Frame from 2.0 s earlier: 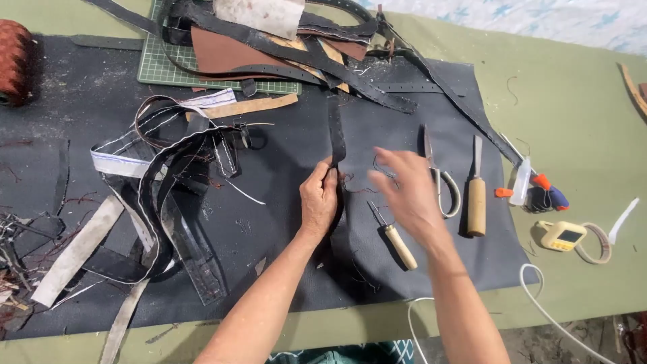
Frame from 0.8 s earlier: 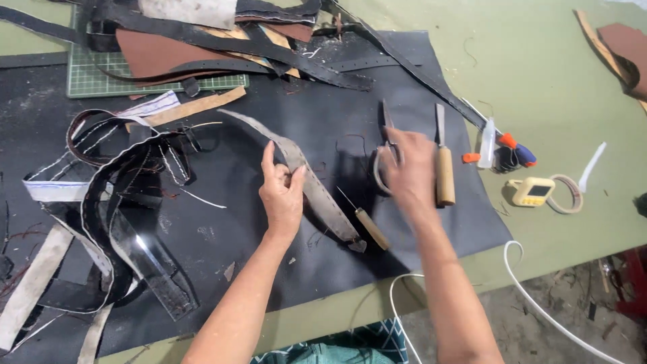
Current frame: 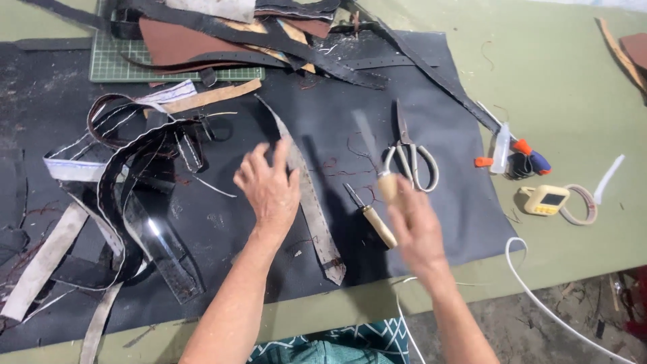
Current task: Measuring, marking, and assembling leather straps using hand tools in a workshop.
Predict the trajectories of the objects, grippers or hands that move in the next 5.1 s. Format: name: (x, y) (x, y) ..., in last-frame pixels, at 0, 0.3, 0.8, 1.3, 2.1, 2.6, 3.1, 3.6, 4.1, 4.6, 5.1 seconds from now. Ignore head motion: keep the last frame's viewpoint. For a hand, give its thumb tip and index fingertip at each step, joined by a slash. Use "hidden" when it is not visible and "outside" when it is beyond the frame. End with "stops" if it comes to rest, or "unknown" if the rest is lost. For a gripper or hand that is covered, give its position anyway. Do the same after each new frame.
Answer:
wooden-handled flat skiving knife: (384, 177) (340, 200) (327, 202) (323, 195) (313, 177) (313, 173) (336, 213) (332, 215) (329, 214) (328, 217) (333, 203)
left hand: (294, 173)/(285, 143) (297, 179)/(279, 145) (298, 184)/(276, 145) (298, 184)/(275, 145) (302, 183)/(268, 138) (303, 183)/(269, 139) (300, 190)/(286, 146) (306, 198)/(285, 146) (307, 203)/(282, 144) (307, 203)/(281, 145) (302, 197)/(282, 146)
right hand: (391, 210)/(398, 179) (353, 232)/(349, 200) (343, 230)/(335, 203) (340, 224)/(333, 197) (330, 207)/(325, 180) (327, 201)/(322, 174) (357, 248)/(353, 213) (353, 247)/(343, 216) (351, 241)/(341, 212) (351, 247)/(339, 218) (351, 234)/(344, 205)

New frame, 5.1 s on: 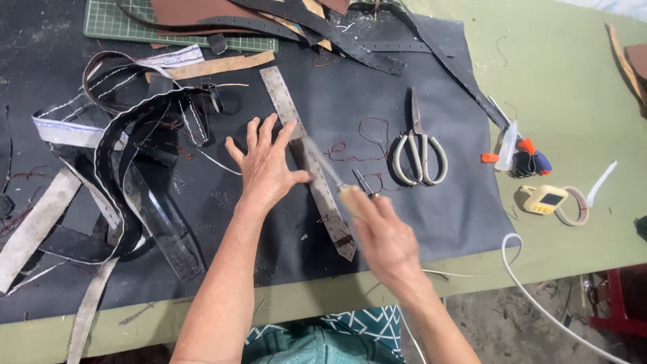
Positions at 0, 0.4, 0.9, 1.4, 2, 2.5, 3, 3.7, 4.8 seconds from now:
wooden-handled flat skiving knife: (344, 189) (352, 221) (346, 219) (338, 207) (347, 189) (356, 236) (348, 225) (345, 214) (369, 239)
left hand: (308, 181)/(292, 126) (316, 194)/(292, 131) (315, 195)/(291, 132) (316, 195)/(291, 132) (315, 197)/(291, 130) (319, 208)/(300, 138) (319, 210)/(298, 134) (320, 209)/(298, 134) (325, 203)/(308, 143)
right hand: (360, 221)/(354, 192) (368, 259)/(367, 223) (365, 253)/(356, 221) (357, 238)/(350, 210) (360, 218)/(355, 189) (370, 272)/(371, 239) (368, 261)/(360, 227) (361, 246)/(358, 215) (384, 274)/(384, 238)

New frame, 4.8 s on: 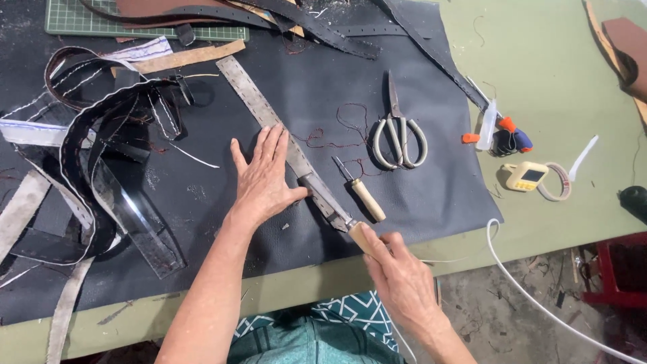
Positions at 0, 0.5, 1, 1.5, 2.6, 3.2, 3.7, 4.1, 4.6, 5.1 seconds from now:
black and grey pointed leather strap: (285, 144) (283, 141) (285, 144) (282, 143) (288, 160) (283, 167) (289, 172) stops
wooden-handled flat skiving knife: (352, 224) (339, 206) (369, 208) (396, 236) (378, 214) (320, 200) (321, 199) (330, 207) (317, 184) (318, 187)
left hand: (308, 192)/(286, 132) (311, 194)/(286, 132) (274, 149)/(267, 124) (284, 171)/(300, 178) (272, 129)/(265, 124) (298, 199)/(275, 177) (293, 205)/(291, 188) stops
right hand: (369, 258)/(366, 222) (357, 238)/(351, 205) (385, 244)/(384, 211) (408, 273)/(410, 238) (390, 256)/(395, 219) (338, 230)/(332, 201) (336, 230)/(331, 200) (351, 243)/(343, 210) (335, 213)/(326, 187) (336, 213)/(326, 188)

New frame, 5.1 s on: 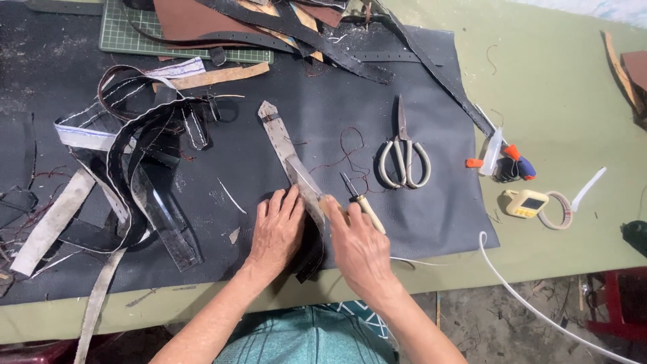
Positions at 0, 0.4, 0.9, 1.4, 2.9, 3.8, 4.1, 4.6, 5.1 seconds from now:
wooden-handled flat skiving knife: (322, 199) (317, 189) (319, 190) (314, 175) (324, 198) (314, 192) (326, 209) (454, 156) (447, 171)
left hand: (298, 215)/(300, 201) (300, 215)/(303, 200) (299, 215)/(302, 201) (301, 214)/(302, 199) (299, 216)/(304, 202) (296, 216)/(304, 197) (298, 217)/(305, 202) (288, 193)/(291, 178) (279, 147)/(264, 142)
right hand: (337, 225)/(330, 201) (329, 216)/(323, 191) (331, 218)/(325, 192) (329, 204)/(322, 178) (339, 225)/(332, 201) (336, 211)/(321, 191) (339, 232)/(331, 208) (441, 181)/(458, 160) (396, 170)/(406, 152)

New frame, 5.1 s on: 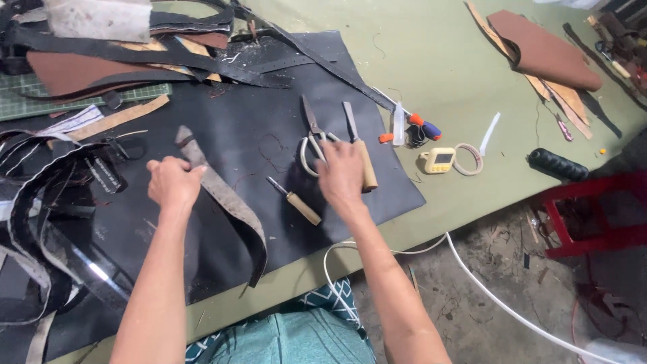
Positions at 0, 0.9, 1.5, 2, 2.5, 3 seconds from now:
black and grey pointed leather strap: (227, 197) (199, 138) (222, 163) (203, 121) (151, 95) (195, 157)
left hand: (202, 171)/(187, 170) (182, 109)/(175, 128) (197, 112)/(202, 123) (178, 75)/(196, 90) outside (193, 146)/(187, 135)
right hand: (318, 163)/(321, 143) (241, 174)/(240, 179) (235, 148)/(234, 153) (206, 173)/(202, 112) (252, 172)/(246, 182) (245, 193)/(262, 212)

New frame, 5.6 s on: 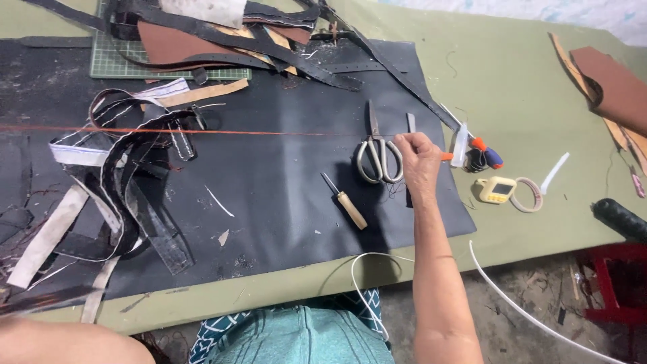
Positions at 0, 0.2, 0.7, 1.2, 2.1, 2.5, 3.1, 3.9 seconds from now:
long reddish-brown thread: (207, 132) (202, 146) (217, 117) (245, 123) (340, 218) (350, 233) (332, 257) (306, 178)
right hand: (398, 137)/(397, 140) (398, 140)/(397, 143) (411, 140)/(409, 141) (423, 134)/(420, 138) (348, 211)/(345, 223) (377, 226)/(371, 235) (372, 249)/(371, 246) (438, 144)/(419, 159)

